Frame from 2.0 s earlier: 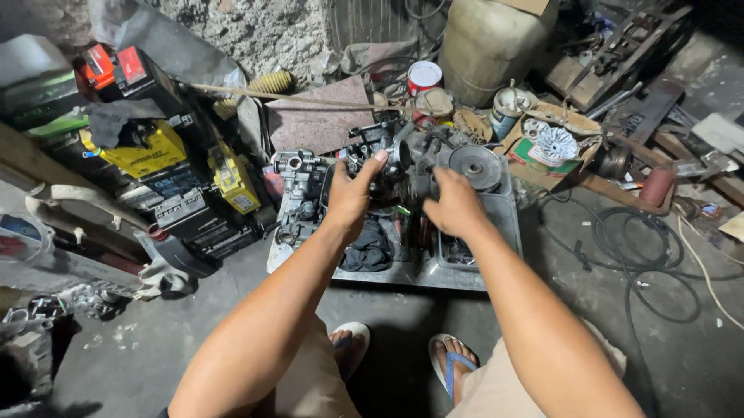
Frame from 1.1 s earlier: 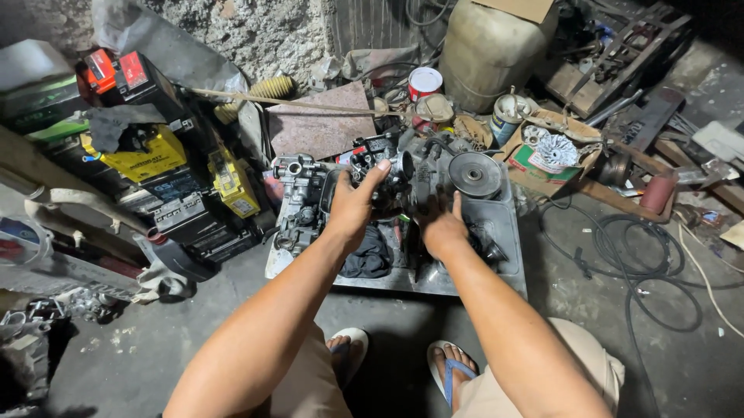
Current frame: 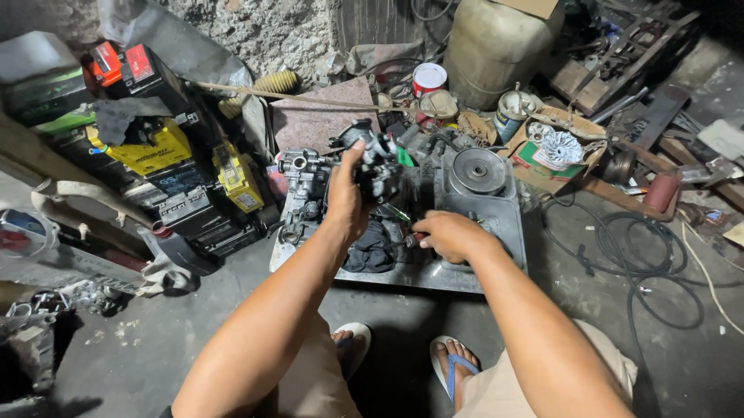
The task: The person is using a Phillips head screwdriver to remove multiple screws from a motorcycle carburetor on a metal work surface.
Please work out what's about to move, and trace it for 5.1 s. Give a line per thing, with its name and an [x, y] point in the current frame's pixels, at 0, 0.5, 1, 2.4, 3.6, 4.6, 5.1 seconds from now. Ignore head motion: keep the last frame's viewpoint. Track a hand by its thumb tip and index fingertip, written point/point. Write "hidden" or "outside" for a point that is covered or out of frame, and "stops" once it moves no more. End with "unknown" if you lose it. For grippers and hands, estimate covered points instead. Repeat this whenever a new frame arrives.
black and silver motorcycle carburetor: [370, 163] [356, 154] [349, 156] [356, 156] [347, 162] stops
screwdriver with stars-and-stripes handle: [416, 232] [413, 218] [412, 199] [414, 200] [408, 203] [415, 191] [423, 181]
left hand: [366, 135]/[368, 153] [357, 133]/[324, 161] [341, 131]/[339, 144] [345, 129]/[352, 141] [349, 145]/[329, 164] [345, 136]/[321, 169] [338, 140]/[321, 170]
right hand: [422, 243]/[416, 234] [421, 224]/[417, 226] [418, 201]/[404, 179] [417, 197]/[406, 180] [416, 212]/[412, 207] [431, 189]/[426, 189] [437, 189]/[449, 174]

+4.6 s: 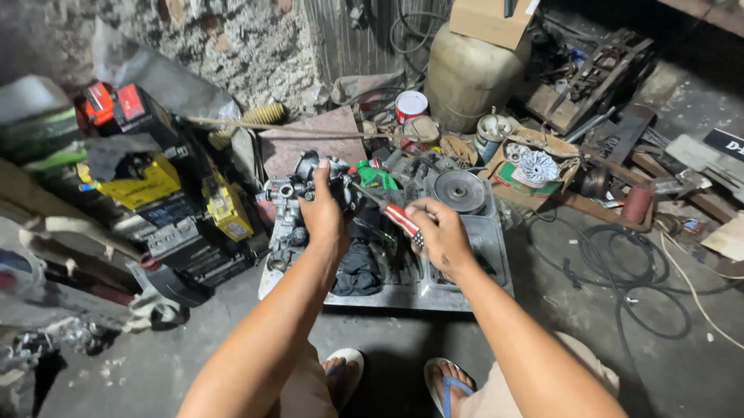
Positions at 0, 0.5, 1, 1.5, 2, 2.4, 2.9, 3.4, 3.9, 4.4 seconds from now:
left hand: [325, 165]/[305, 196] [318, 169]/[305, 197] [323, 159]/[313, 177] [317, 160]/[312, 179] [315, 159]/[312, 184] stops
right hand: [409, 210]/[405, 211] [413, 211]/[425, 196] [430, 201]/[430, 192] [426, 201]/[423, 193] [416, 204]/[429, 182] [416, 210]/[429, 184] [423, 204]/[423, 193] [434, 199]/[419, 198] [424, 201]/[427, 188] [436, 196]/[427, 194]

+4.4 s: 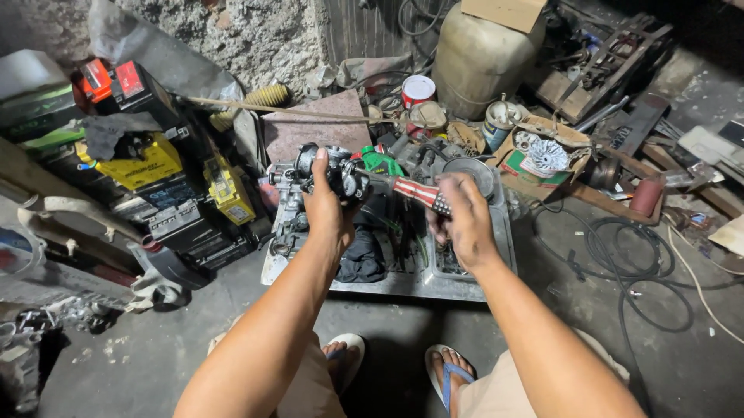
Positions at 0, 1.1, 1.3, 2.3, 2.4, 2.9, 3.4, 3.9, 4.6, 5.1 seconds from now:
right hand: [446, 182]/[437, 181] [447, 180]/[436, 179] [435, 188]/[441, 178] [449, 180]/[438, 179] [444, 184]/[436, 179] [426, 192]/[436, 176] [440, 185]/[434, 175] [428, 193]/[432, 177] [440, 187]/[433, 181] [428, 198]/[442, 174]

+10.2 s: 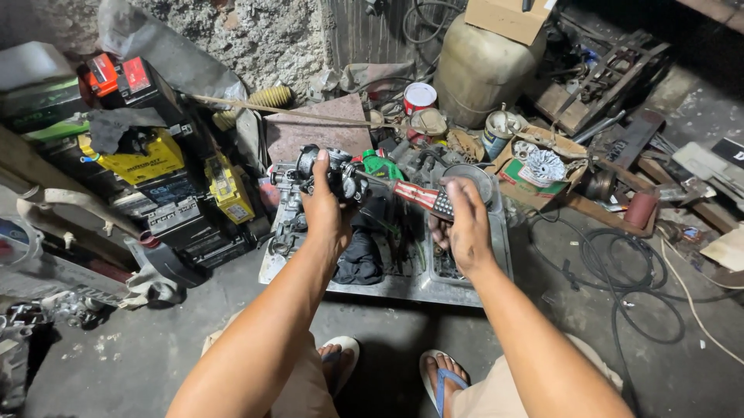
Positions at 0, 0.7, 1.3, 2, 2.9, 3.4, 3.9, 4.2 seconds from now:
right hand: [452, 186]/[442, 183] [429, 196]/[438, 184] [431, 197]/[439, 184] [448, 187]/[433, 189] [444, 187]/[429, 191] [430, 195]/[428, 188] [436, 193]/[430, 188] [434, 193]/[439, 180]

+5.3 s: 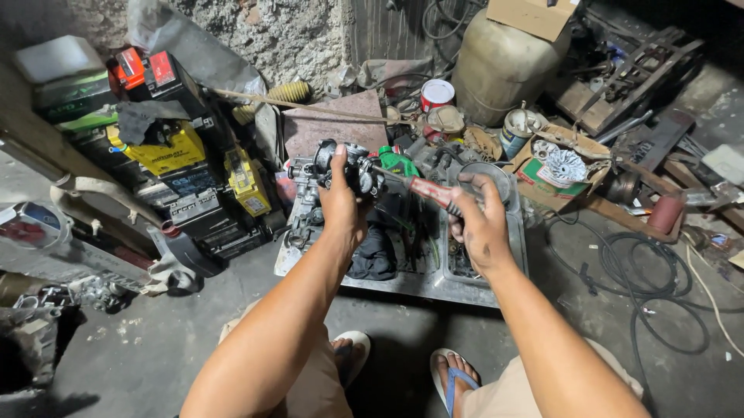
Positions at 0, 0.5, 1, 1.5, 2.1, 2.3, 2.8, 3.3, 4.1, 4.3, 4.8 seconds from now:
right hand: [454, 187]/[459, 177] [444, 193]/[455, 173] [468, 183]/[447, 185] [462, 186]/[448, 184] [436, 203]/[456, 177] [463, 185]/[454, 178] [448, 196]/[462, 173] [451, 186]/[452, 177] [468, 187]/[455, 177] [459, 188]/[448, 182] [443, 194]/[455, 174]

